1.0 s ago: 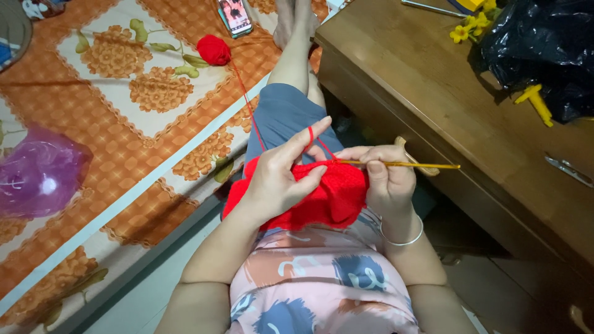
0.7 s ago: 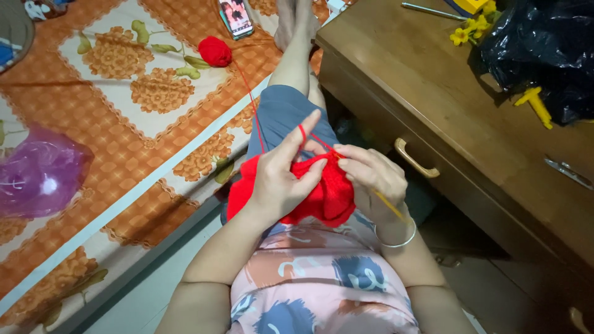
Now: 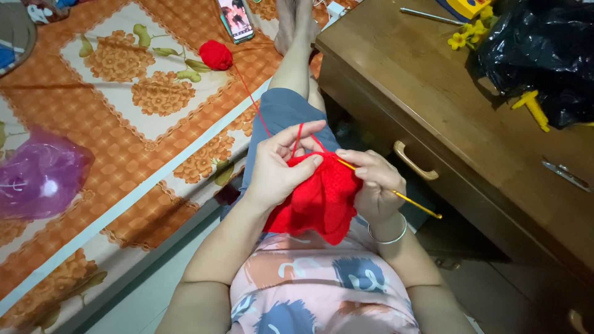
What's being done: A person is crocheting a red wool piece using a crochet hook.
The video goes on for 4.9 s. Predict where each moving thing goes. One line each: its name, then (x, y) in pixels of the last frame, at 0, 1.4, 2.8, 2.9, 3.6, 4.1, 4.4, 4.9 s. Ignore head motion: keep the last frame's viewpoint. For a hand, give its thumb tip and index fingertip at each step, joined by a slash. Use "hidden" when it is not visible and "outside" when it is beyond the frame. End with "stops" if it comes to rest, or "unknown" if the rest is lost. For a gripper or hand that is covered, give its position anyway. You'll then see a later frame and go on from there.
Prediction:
gold crochet hook: (385, 187) (383, 166) (360, 149) (359, 149) (379, 155) (390, 162) (386, 175) (367, 193)
red crocheted wool piece: (314, 197) (320, 194) (318, 189) (318, 191) (304, 204) (304, 202) (301, 198) (311, 200)
left hand: (324, 160)/(322, 124) (329, 165)/(322, 122) (322, 160)/(324, 126) (316, 158)/(321, 124) (323, 165)/(327, 124) (322, 163)/(326, 124) (319, 160)/(325, 125) (328, 157)/(314, 112)
right hand: (373, 187)/(353, 175) (362, 162)/(349, 159) (351, 147)/(340, 150) (352, 145)/(341, 150) (373, 152)/(362, 147) (374, 160)/(361, 157) (359, 165)/(349, 164) (346, 176)/(335, 171)

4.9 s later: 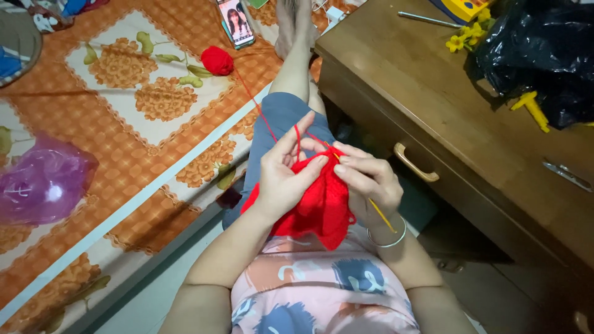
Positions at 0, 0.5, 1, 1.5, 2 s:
gold crochet hook: (365, 193) (368, 192) (370, 156) (375, 166) (374, 149)
red crocheted wool piece: (310, 200) (310, 200) (309, 197) (314, 187) (322, 190)
left hand: (327, 158)/(312, 114) (322, 158)/(317, 122) (320, 158)/(323, 129) (324, 154)/(326, 128) (333, 164)/(316, 119)
right hand: (344, 177)/(333, 172) (348, 179)/(337, 177) (366, 154)/(353, 151) (356, 157)/(349, 148) (373, 147)/(361, 141)

